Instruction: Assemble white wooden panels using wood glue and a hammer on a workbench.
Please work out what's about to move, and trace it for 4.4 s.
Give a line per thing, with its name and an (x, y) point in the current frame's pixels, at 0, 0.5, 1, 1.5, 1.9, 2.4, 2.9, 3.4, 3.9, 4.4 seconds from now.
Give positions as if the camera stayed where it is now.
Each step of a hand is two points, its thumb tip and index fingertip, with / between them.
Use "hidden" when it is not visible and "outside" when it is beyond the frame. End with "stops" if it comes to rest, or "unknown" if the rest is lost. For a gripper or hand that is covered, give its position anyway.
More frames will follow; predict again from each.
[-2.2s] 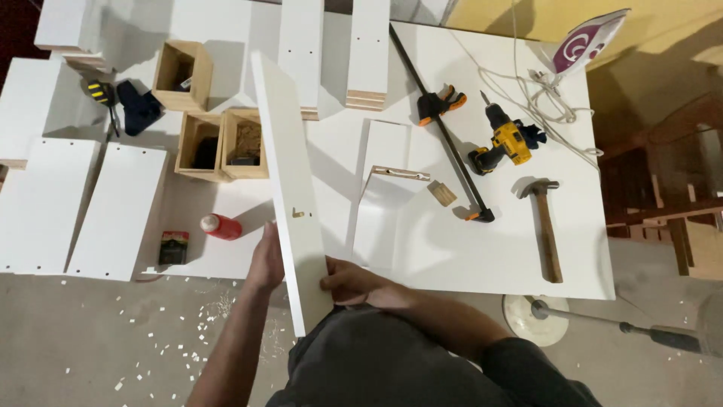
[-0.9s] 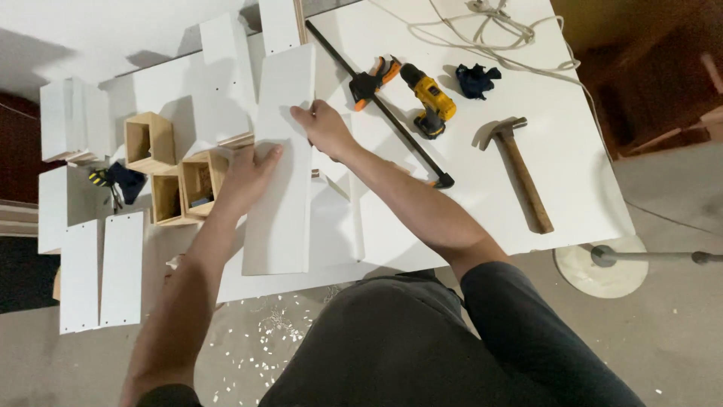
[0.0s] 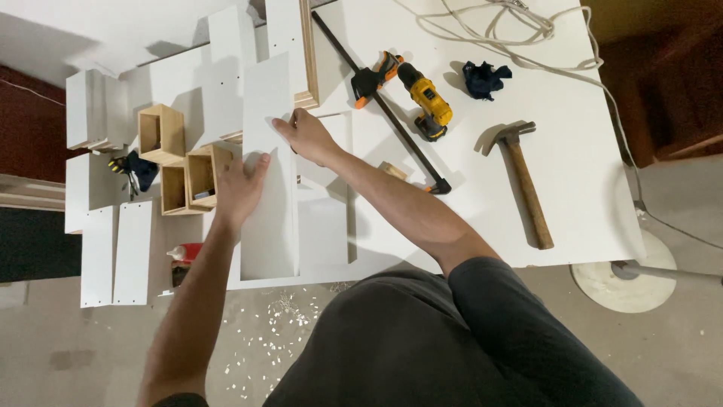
long white panel: (271, 170) (270, 168) (270, 166) (268, 153) (274, 172) (275, 169) (274, 171) stops
left hand: (268, 154)/(247, 163) (269, 155)/(244, 161) (276, 156)/(243, 161) (283, 178)/(267, 171) (280, 166)/(258, 171) (275, 163)/(258, 168) (276, 160)/(258, 165) (280, 155)/(257, 160) (279, 152)/(256, 159) (283, 161)/(256, 154)
right hand: (275, 120)/(291, 132) (275, 120)/(291, 131) (272, 120)/(289, 130) (218, 157)/(247, 183) (231, 141)/(257, 169) (243, 157)/(265, 176) (230, 137)/(255, 167) (244, 124)/(265, 152) (256, 125)/(274, 154) (239, 142)/(264, 170)

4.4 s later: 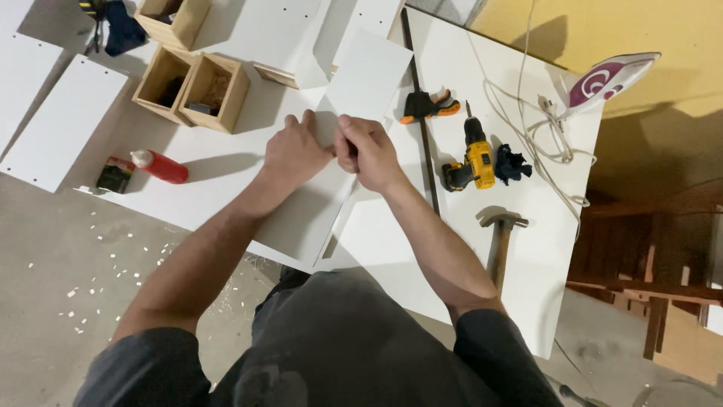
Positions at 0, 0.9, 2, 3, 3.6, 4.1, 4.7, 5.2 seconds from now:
long white panel: (333, 158) (339, 151) (269, 205) (262, 210) (258, 210) (260, 211) (257, 204) (258, 204)
white T-shaped panel assembly: (351, 194) (358, 186) (330, 229) (349, 181) (343, 150) (346, 147) stops
small wooden block: (402, 197) (402, 197) (402, 197) (402, 197) hidden hidden (409, 198) (396, 144)
left hand: (339, 145)/(308, 118) (351, 141)/(306, 126) (276, 194)/(249, 183) (244, 213)/(251, 207) (246, 219)/(256, 215) (256, 220)/(259, 221) (263, 226)/(263, 224) (280, 240)/(277, 233)
right hand: (340, 116)/(343, 155) (325, 239)/(335, 258) (309, 295)/(322, 284) (385, 235)/(394, 220) (377, 195)/(380, 183) (361, 144)/(364, 147) (403, 203)/(407, 185) (417, 191)/(425, 181)

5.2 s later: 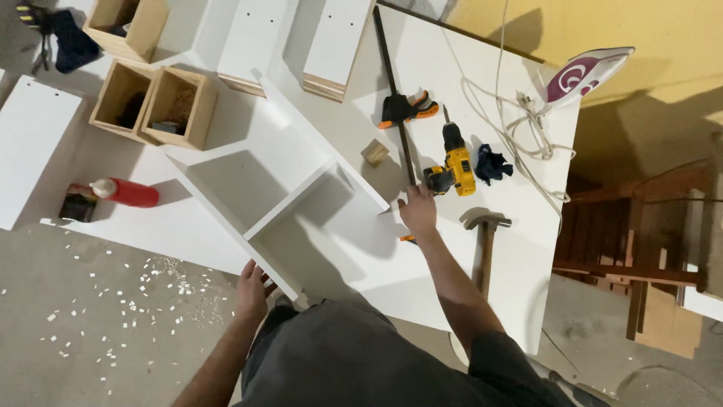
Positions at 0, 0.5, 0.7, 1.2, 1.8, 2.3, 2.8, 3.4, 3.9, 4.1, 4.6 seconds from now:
long white panel: (236, 228) (236, 229) (235, 229) (235, 229) (235, 229) (235, 229) (235, 229) (235, 229) (239, 232) (226, 228) (220, 227)
short white panel: outside outside outside outside outside outside (73, 104) (339, 248) (353, 264) (349, 257) (347, 255)
left hand: (262, 264)/(259, 255) (256, 259)/(253, 251) (249, 261)/(246, 253) outside outside outside outside (295, 317)/(315, 254) (293, 301)/(301, 290) (291, 304)/(295, 294) (291, 293)/(290, 293)
right hand: (399, 200)/(406, 190) (427, 205)/(425, 190) (417, 197)/(420, 193) (290, 227)/(289, 227) (170, 221)/(173, 223) (124, 217)/(131, 219) (43, 205)/(49, 197) (324, 268)/(352, 254) (348, 271)/(363, 268) (344, 262)/(357, 263) (338, 255)/(350, 260)

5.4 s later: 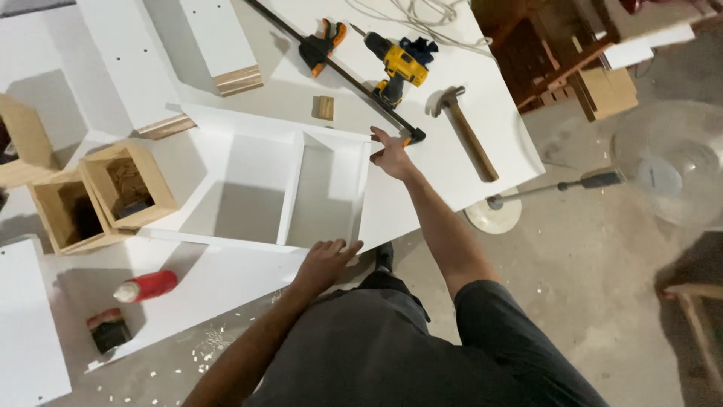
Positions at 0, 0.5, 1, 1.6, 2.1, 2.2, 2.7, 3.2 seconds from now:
long white panel: (251, 244) (269, 235) (269, 236) (269, 241) (271, 238) (269, 236) stops
white T-shaped panel assembly: (285, 136) (289, 134) (290, 133) (289, 133) (288, 128) (291, 126) (297, 124) (297, 124)
left hand: (345, 263)/(358, 244) (355, 250)/(358, 249) (358, 252)/(355, 250) (358, 248)/(345, 260) (361, 247)/(336, 252) (360, 247)/(336, 241) (360, 246)/(338, 239) (364, 240)/(324, 246)
right hand: (373, 159)/(373, 131) (366, 152)/(361, 140) (366, 154)/(361, 137) (360, 156)/(358, 141) (365, 148)/(360, 139) (364, 145)/(357, 138) (387, 120)/(389, 103) (390, 113)/(391, 112)

